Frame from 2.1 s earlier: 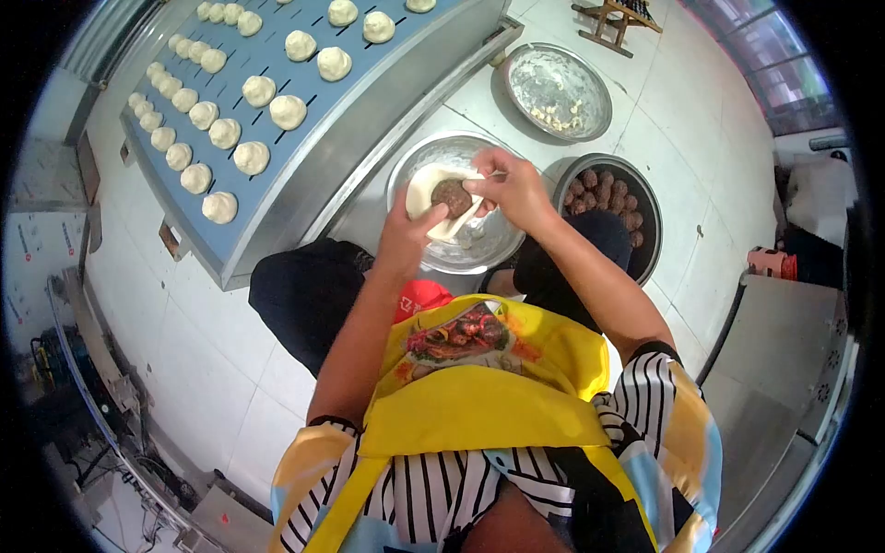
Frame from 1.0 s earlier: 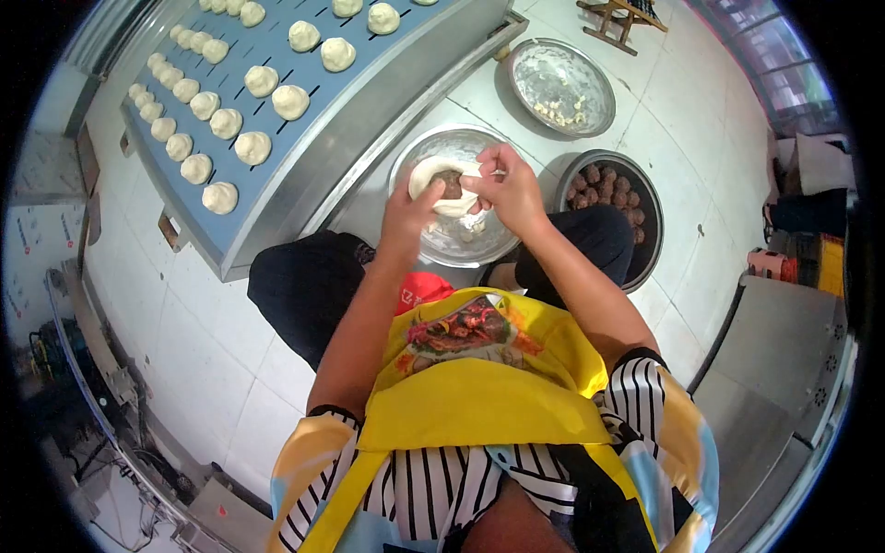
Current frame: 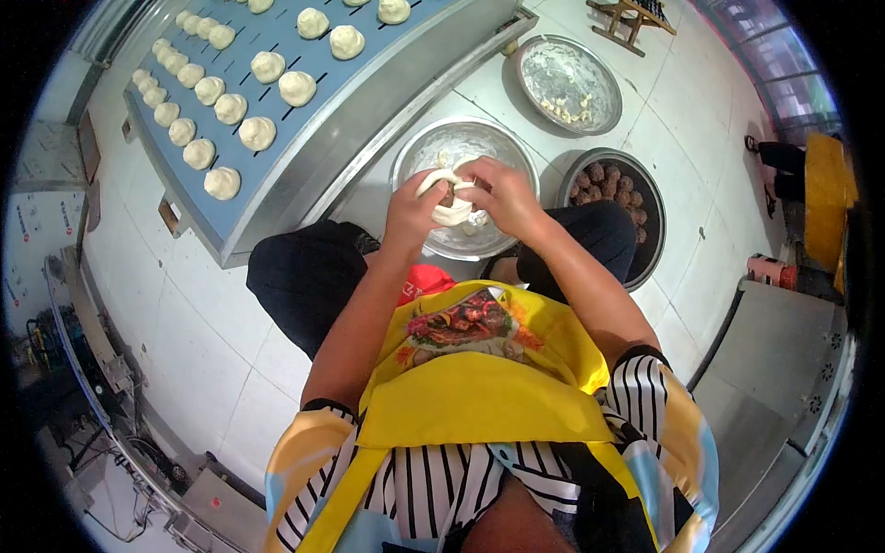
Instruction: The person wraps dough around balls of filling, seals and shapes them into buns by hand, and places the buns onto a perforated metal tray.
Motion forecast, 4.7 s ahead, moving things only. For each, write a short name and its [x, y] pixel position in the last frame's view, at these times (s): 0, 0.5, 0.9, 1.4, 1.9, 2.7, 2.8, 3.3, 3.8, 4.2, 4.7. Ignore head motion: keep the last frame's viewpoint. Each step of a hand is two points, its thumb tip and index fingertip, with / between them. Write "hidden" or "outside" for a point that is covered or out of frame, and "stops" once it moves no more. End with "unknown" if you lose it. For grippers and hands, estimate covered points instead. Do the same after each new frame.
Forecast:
filled white dough bun: [447, 196] [449, 183] [446, 192] [441, 184] [433, 195] [430, 191] [430, 190] [447, 197] [460, 200] [460, 190] [459, 199]
left hand: [443, 182]/[446, 171] [443, 176]/[444, 163] [439, 179]/[444, 167] [398, 165]/[428, 160] [402, 151]/[435, 165] [403, 142]/[435, 161] [404, 144]/[434, 159] [430, 149]/[458, 173] [439, 144]/[471, 165] [425, 143]/[460, 138] [426, 154]/[467, 152]
right hand: [466, 196]/[466, 183] [460, 184]/[464, 176] [456, 181]/[456, 174] [448, 185]/[449, 180] [441, 197]/[440, 191] [434, 191]/[440, 164] [427, 188]/[431, 154] [420, 196]/[429, 167] [440, 200]/[429, 178] [433, 186]/[440, 163] [435, 209]/[437, 171]

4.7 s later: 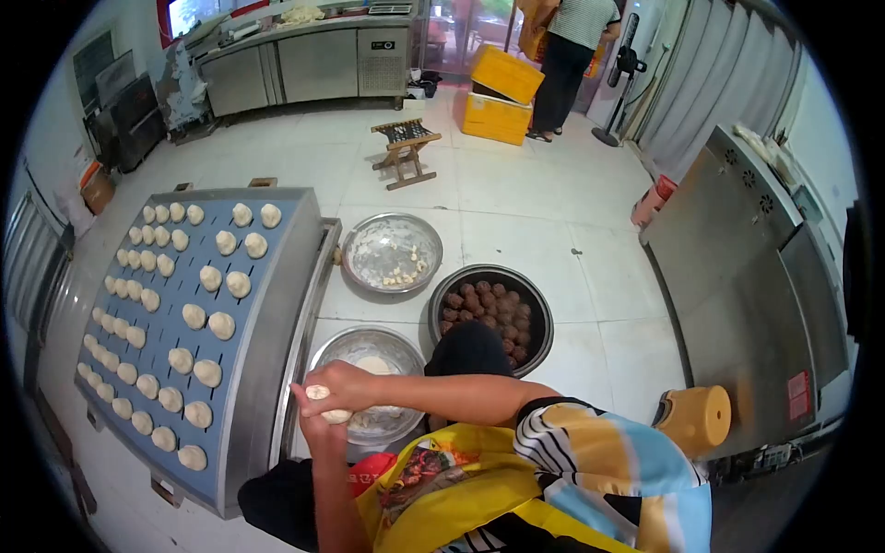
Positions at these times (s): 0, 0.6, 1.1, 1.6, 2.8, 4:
filled white dough bun: [326, 402] [331, 395] [335, 408] [329, 406] [324, 412] [300, 395]
left hand: [292, 387]/[316, 371] [294, 387]/[317, 368] [305, 389]/[331, 382] [313, 395]/[320, 382] [291, 397]/[315, 387] [316, 404]/[303, 384]
right hand: [312, 416]/[303, 394] [318, 409]/[298, 383] [315, 418]/[307, 405] [306, 417]/[297, 400] [304, 422]/[286, 384] [308, 368]/[315, 371]

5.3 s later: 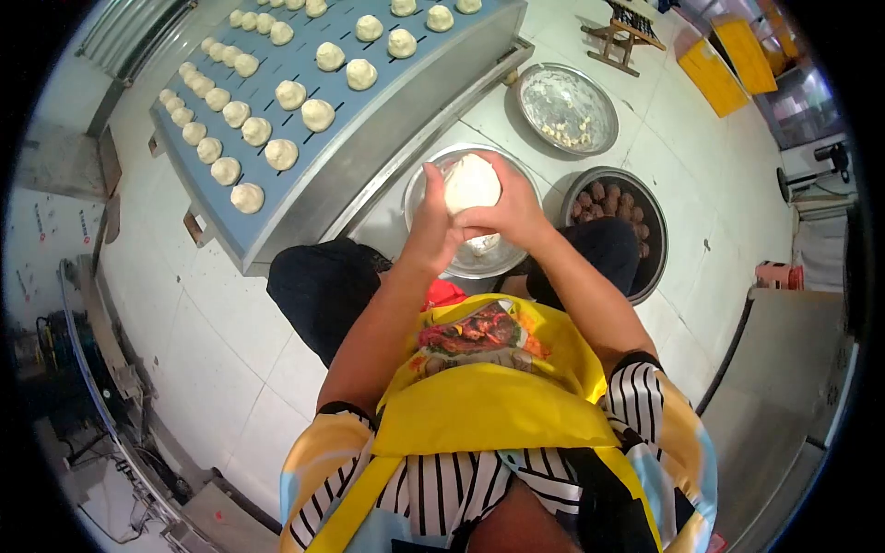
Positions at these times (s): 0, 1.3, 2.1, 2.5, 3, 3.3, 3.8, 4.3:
filled white dough bun: [470, 187] [452, 184] [446, 188] [436, 196] [448, 192] [444, 192] [424, 215] [363, 202]
left hand: [422, 159]/[481, 169] [406, 152]/[460, 154] [401, 155]/[453, 159] [395, 158]/[445, 164] [407, 158]/[451, 159] [405, 165]/[445, 161] [375, 176]/[430, 169] [319, 169]/[372, 157]
right hand: [454, 223]/[465, 159] [429, 205]/[442, 152] [427, 217]/[435, 163] [431, 236]/[424, 170] [435, 225]/[423, 154] [428, 222]/[425, 160] [420, 262]/[396, 185] [376, 228]/[339, 186]

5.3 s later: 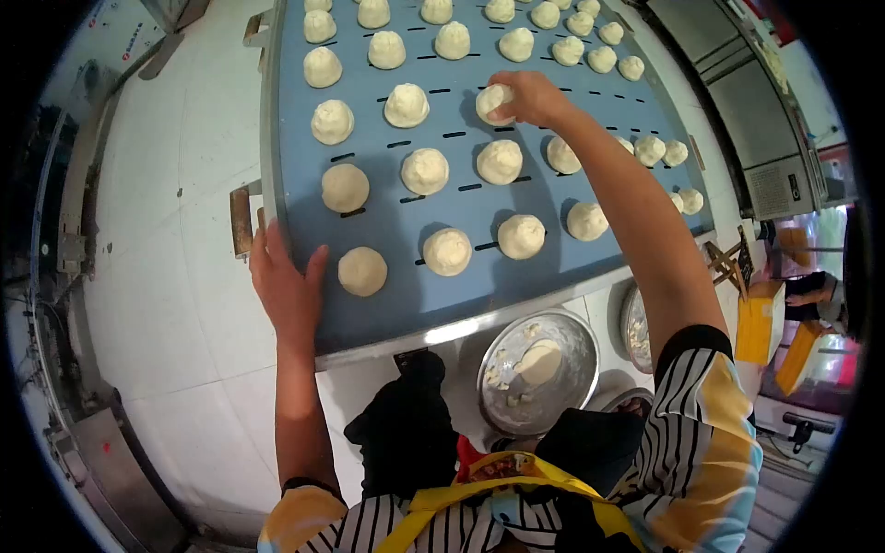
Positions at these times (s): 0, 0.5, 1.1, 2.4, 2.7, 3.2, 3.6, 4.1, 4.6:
filled white dough bun: [495, 104] [470, 100] [471, 98] [480, 97] stops
round white dough wrapper: [539, 362] [539, 362] [539, 362] [539, 362] [539, 362] [539, 362] [540, 355] [552, 412] [652, 404]
left hand: [319, 250]/[275, 226] [315, 251]/[275, 225] [312, 252]/[275, 225] [315, 253]/[277, 228] [324, 260]/[279, 232] [647, 381]/[644, 346] [622, 370]/[620, 336] [625, 360]/[620, 333] [658, 386]/[675, 393]
right hand: [493, 119]/[494, 89] [478, 115]/[464, 85] [473, 116]/[466, 83] [571, 113]/[579, 99] [647, 324]/[645, 308] [560, 386]/[570, 372] [541, 362]/[555, 349] [565, 407]/[564, 402] [695, 426]/[695, 411]

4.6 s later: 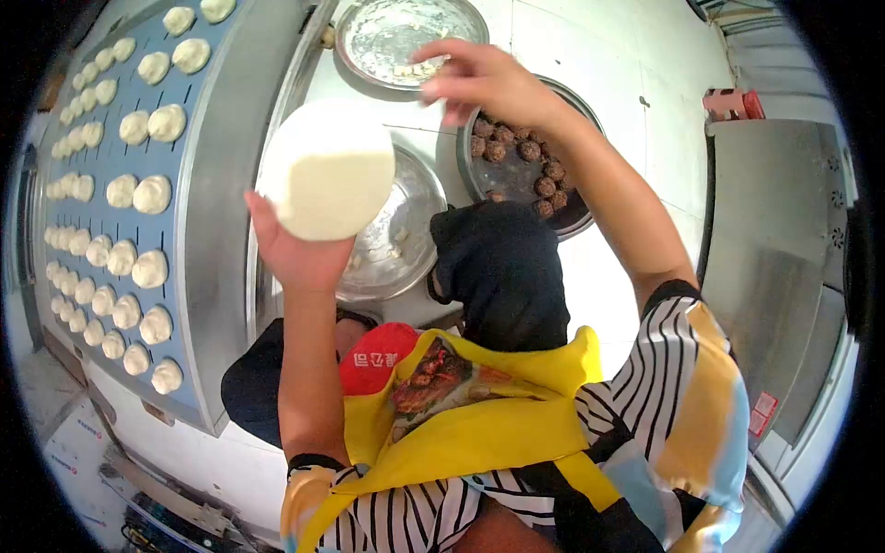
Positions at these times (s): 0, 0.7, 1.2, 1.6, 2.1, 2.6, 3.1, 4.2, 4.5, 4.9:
round white dough wrapper: [328, 171] [343, 195] [367, 184] [293, 298] [252, 366] [281, 363] [311, 359] [315, 344] stops
brown filling ball: hidden [494, 155] [458, 135] [296, 295] [241, 375] [261, 388] [292, 367] [307, 351] [311, 353] [317, 358]
left hand: [238, 203]/[295, 144] [287, 196]/[323, 175] [300, 190]/[350, 158] [234, 315]/[276, 257] [216, 387]/[226, 349] [260, 409]/[249, 359] [290, 378]/[280, 337] [301, 350]/[283, 322] [300, 349]/[281, 314] [305, 354]/[302, 324]
right hand: [423, 90]/[419, 69] [496, 140]/[493, 149] [454, 146]/[447, 124] [322, 316]/[278, 283] [264, 390]/[221, 361] [259, 324]/[264, 321] [281, 336]/[287, 326] [309, 343]/[299, 336] [308, 338]/[302, 330] [312, 347]/[310, 338]

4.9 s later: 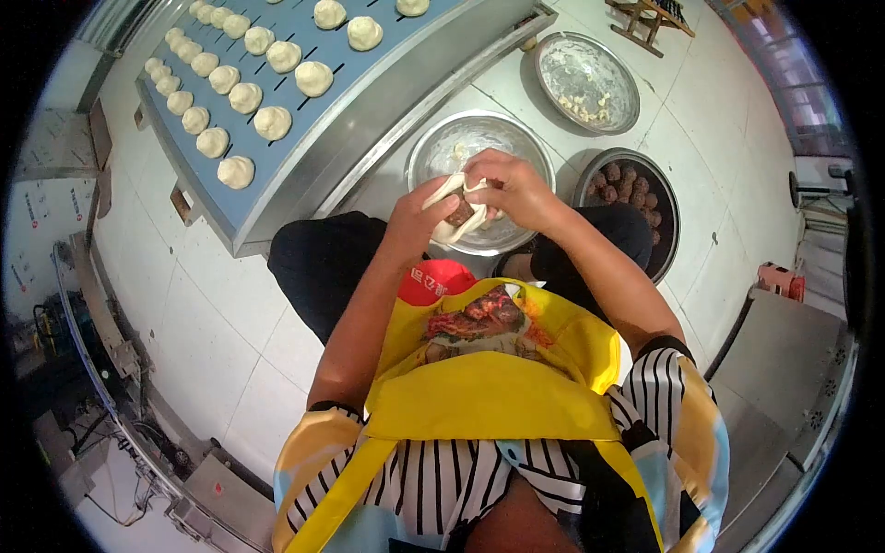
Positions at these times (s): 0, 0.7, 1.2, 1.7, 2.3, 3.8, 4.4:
round white dough wrapper: [458, 209] [454, 185] [457, 211] [457, 203] [456, 196] [439, 200] [454, 205]
brown filling ball: [459, 212] [458, 181] hidden hidden hidden hidden hidden
left hand: [456, 199]/[459, 184] [446, 176]/[440, 157] [461, 198]/[460, 186] [456, 201]/[452, 178] [450, 189]/[452, 174] [404, 172]/[426, 164] [438, 157]/[458, 172]
right hand: [469, 197]/[472, 190] [475, 184]/[483, 176] [470, 208]/[472, 197] [461, 203]/[463, 190] [461, 198]/[464, 187] [439, 213]/[435, 184] [428, 221]/[443, 171]

